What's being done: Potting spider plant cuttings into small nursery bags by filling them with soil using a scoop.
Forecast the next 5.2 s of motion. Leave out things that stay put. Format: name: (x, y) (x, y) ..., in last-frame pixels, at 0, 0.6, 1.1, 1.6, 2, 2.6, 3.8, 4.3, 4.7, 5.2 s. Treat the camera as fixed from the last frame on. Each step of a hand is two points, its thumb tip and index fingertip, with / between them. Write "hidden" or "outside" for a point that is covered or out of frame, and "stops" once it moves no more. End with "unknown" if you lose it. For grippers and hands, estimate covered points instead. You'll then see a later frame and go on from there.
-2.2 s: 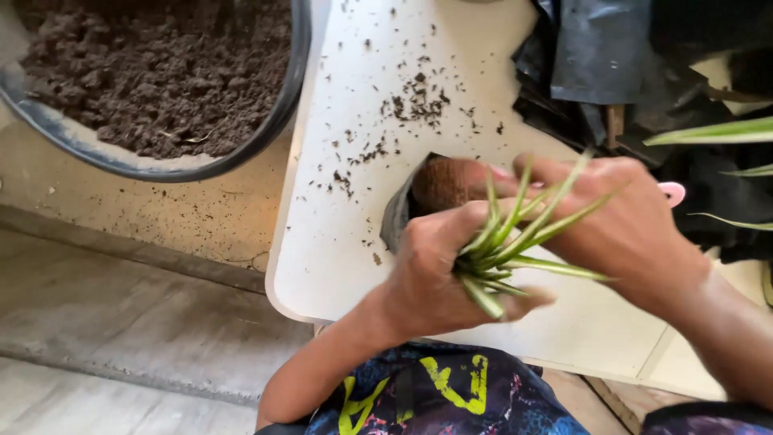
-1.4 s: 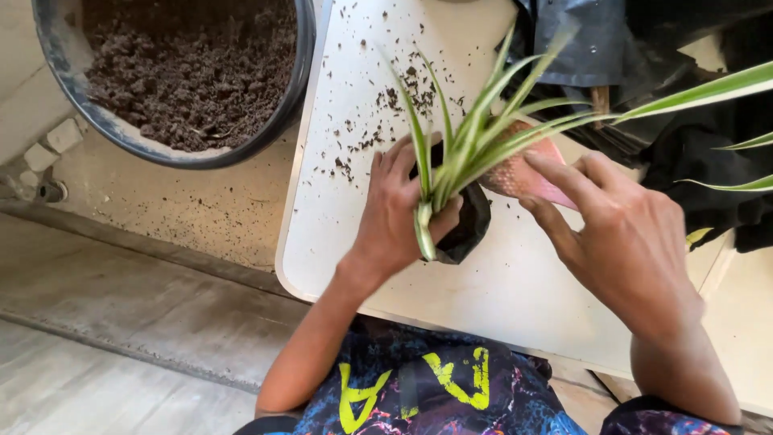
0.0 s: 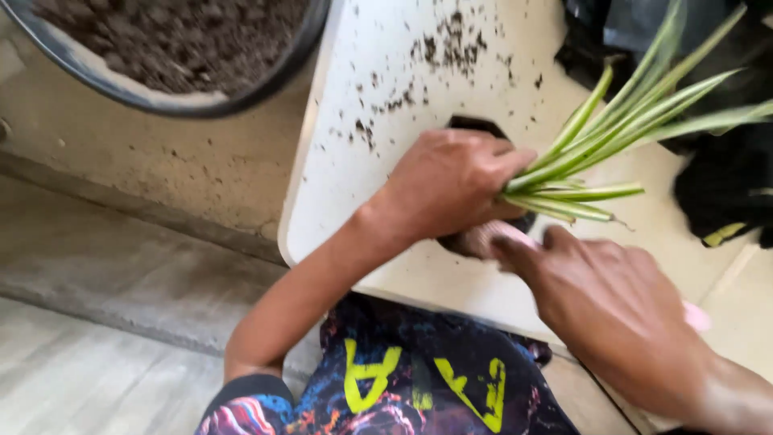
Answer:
pink plastic scoop: (507, 239) (599, 243) (569, 200) (519, 179) (525, 189) (539, 183) (482, 37) outside outside outside
spider plant cutting: (558, 172) (546, 198) (518, 210) (531, 264) (534, 264) (555, 260) (470, 142) (478, 158) (452, 159) (474, 151)
black nursery bag: (481, 181) (472, 188) (496, 179) (537, 176) (561, 180) (544, 197) (439, 95) (418, 86) stops
left hand: (533, 205)/(516, 170) (529, 219)/(507, 193) (526, 204)/(508, 212) (565, 263)/(529, 252) (580, 279)/(532, 253) (595, 287)/(570, 251) (492, 176)/(480, 131) (452, 131)/(485, 116) stops
right hand: (533, 267)/(493, 246) (579, 248)/(527, 214) (608, 226)/(555, 209) (544, 195)/(506, 155) (557, 210)/(517, 172) (530, 221)/(552, 200) (484, 107)/(495, 23) outside outside outside

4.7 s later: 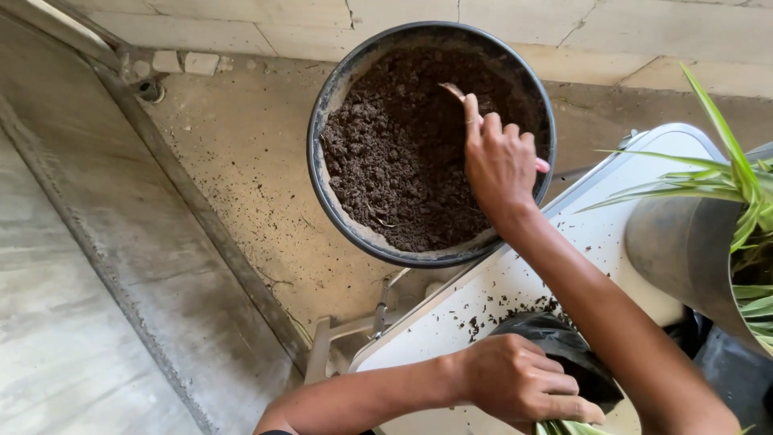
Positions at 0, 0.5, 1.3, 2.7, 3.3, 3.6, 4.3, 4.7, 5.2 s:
pink plastic scoop: (471, 111) (453, 152) (442, 141) outside (640, 434) (621, 419) outside outside outside
spider plant cutting: (565, 429) (582, 432) outside (551, 404) (540, 410) (543, 416) (535, 387) (625, 414) (548, 400)
black nursery bag: (558, 350) (552, 348) (546, 350) outside (576, 396) (584, 404) (589, 405) outside (606, 411)
left hand: (578, 416)/(600, 413) (571, 408)/(597, 412) (574, 420)/(600, 415) (582, 415)/(547, 396) (564, 404)/(535, 393) (571, 421)/(545, 402) (571, 413)/(560, 385) outside/(610, 416) (597, 433)/(581, 425)
right hand: (487, 137)/(475, 93) (463, 155)/(465, 159) (464, 150)/(448, 118) outside/(659, 424) outside outside/(647, 414) outside outside outside

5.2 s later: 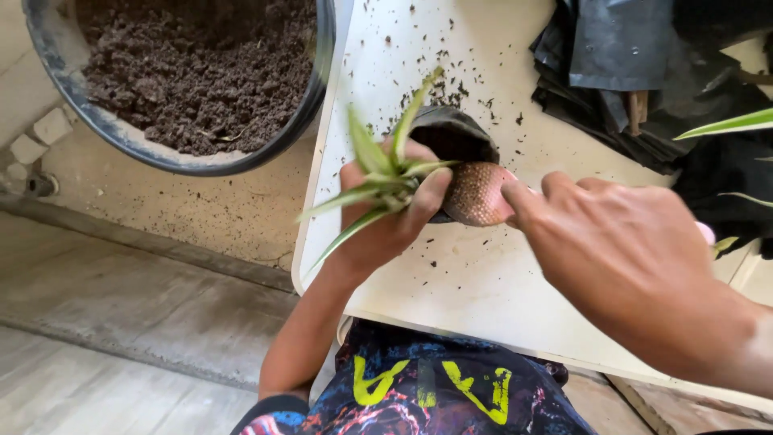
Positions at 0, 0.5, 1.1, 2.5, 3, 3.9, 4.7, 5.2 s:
pink plastic scoop: (498, 196) (497, 150) (569, 116) (471, 126) (457, 125) (532, 189) (512, 153) (488, 143)
spider plant cutting: (393, 181) (360, 221) (377, 204) (420, 197) (478, 276) (474, 264) (415, 212) (418, 219)
black nursery bag: (449, 151) (430, 169) (468, 174) (494, 202) (480, 174) (465, 152) (476, 170) (467, 175)
left hand: (447, 177)/(441, 182) (421, 189)/(426, 182) (404, 189)/(436, 179) (497, 205)/(483, 150) (518, 216)/(514, 207) (516, 272)/(497, 240) (401, 175)/(442, 126) (437, 182)/(460, 185)
right hand: (555, 214)/(541, 211) (485, 171)/(513, 139) (550, 135)/(538, 88) (499, 123)/(481, 109) (500, 117)/(473, 104) (594, 224)/(530, 183) (574, 165)/(537, 163) (555, 142)/(528, 146)

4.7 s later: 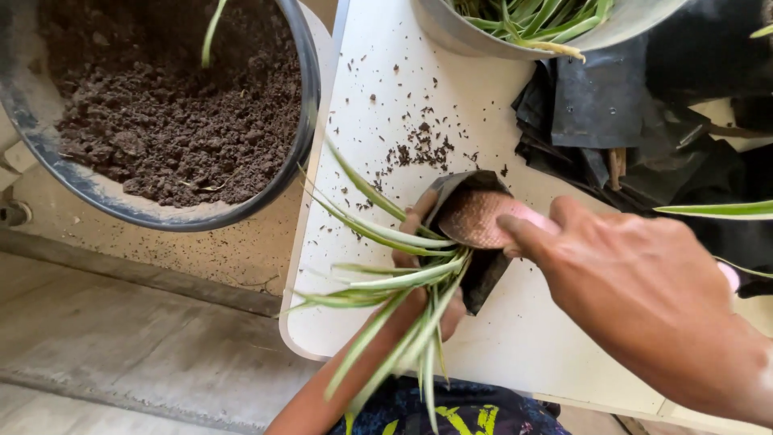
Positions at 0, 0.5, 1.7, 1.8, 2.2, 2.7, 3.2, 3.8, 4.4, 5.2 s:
pink plastic scoop: (507, 222) (483, 215) (485, 251) (480, 248) (485, 265) (499, 260) (473, 253) (500, 276) (528, 277) (536, 291)
spider plant cutting: (411, 280) (414, 291) (488, 340) (481, 337) (472, 355) (431, 354) (443, 332) (439, 353) (458, 336) (483, 346)
black nursery bag: (471, 239) (463, 248) (446, 240) (441, 238) (445, 245) (421, 254) (446, 241) (442, 255) (484, 259) (505, 266)
left hand: (397, 245)/(436, 191) (434, 259)/(455, 253) (453, 304)/(422, 272) (422, 275)/(425, 280) (435, 297)/(440, 309) (417, 302)/(397, 250) (425, 260)/(430, 258) (435, 277)/(417, 234) (466, 237)/(463, 198) (532, 235)/(552, 218)
right hand: (568, 241)/(532, 233) (549, 220)/(523, 221) (506, 269)/(485, 206) (496, 279)/(483, 203) (540, 287)/(483, 225) (524, 322)/(514, 223) (518, 273)/(474, 213) (546, 308)/(520, 248) (597, 327)/(568, 267) (583, 338)/(563, 285)

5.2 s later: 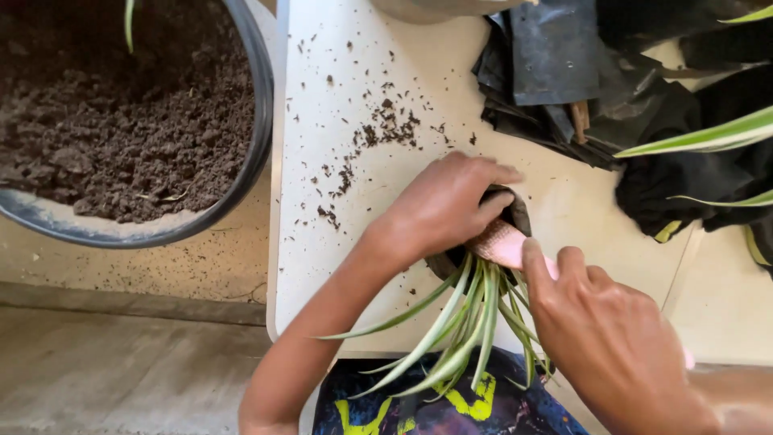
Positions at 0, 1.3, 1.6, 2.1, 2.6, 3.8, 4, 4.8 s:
pink plastic scoop: (517, 251) (530, 233) (548, 247) (526, 223) (625, 244) (535, 244) (537, 232) (513, 257)
spider plant cutting: (473, 314) (522, 296) (523, 295) (527, 298) (530, 276) (465, 313) (476, 315) (476, 266)
black nursery bag: (483, 232) (488, 239) (487, 237) (485, 242) (488, 239) (503, 243) (512, 244) (521, 250)
left hand: (505, 196)/(522, 177) (489, 193)/(494, 178) (487, 192)/(496, 181) (475, 203)/(486, 182) (472, 278)/(485, 220) (500, 267)/(493, 265) (516, 270)/(501, 263) (521, 237)/(496, 240)
right hand: (567, 289)/(541, 241) (620, 279)/(579, 248) (630, 281)/(587, 245) (560, 237)/(551, 232) (660, 273)/(646, 230) (587, 290)/(549, 248) (596, 279)/(548, 235) (540, 322)/(521, 262)

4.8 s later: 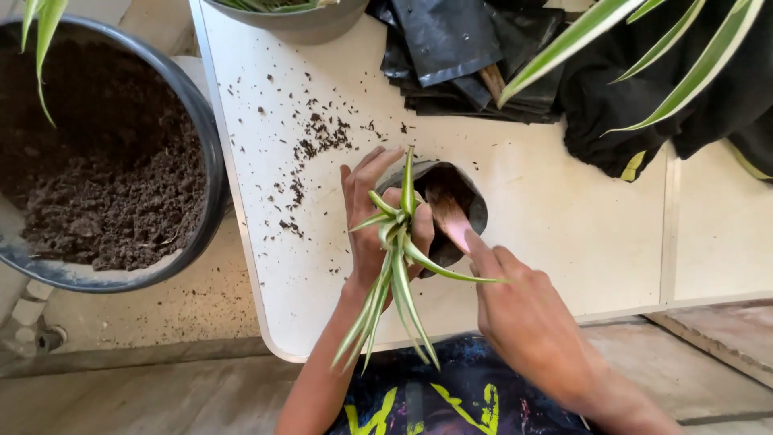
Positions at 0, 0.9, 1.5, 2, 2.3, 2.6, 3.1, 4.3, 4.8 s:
pink plastic scoop: (457, 227) (498, 236) (472, 258) (491, 233) (485, 207) (475, 190) (511, 181) (144, 75) (158, 156)
spider plant cutting: (396, 239) (412, 236) (414, 231) (415, 241) (413, 241) (391, 253) (433, 254) hidden hidden
black nursery bag: (435, 215) (449, 214) (454, 216) (445, 212) (441, 211) (437, 216) (395, 199) (407, 193) hidden
left hand: (422, 203)/(416, 213) (436, 192)/(433, 203) (449, 203)/(435, 204) (447, 209)/(429, 213) (442, 207)/(427, 218) (430, 212)/(418, 225) (461, 227)/(456, 225) (454, 207)/(463, 201) unknown
right hand: (495, 284)/(465, 230) (553, 282)/(504, 236) (531, 294)/(462, 269) (509, 268)/(533, 260) (534, 235)/(527, 239) (529, 222)/(477, 193) (538, 214)/(536, 167) (193, 95)/outside (171, 148)/(178, 148)

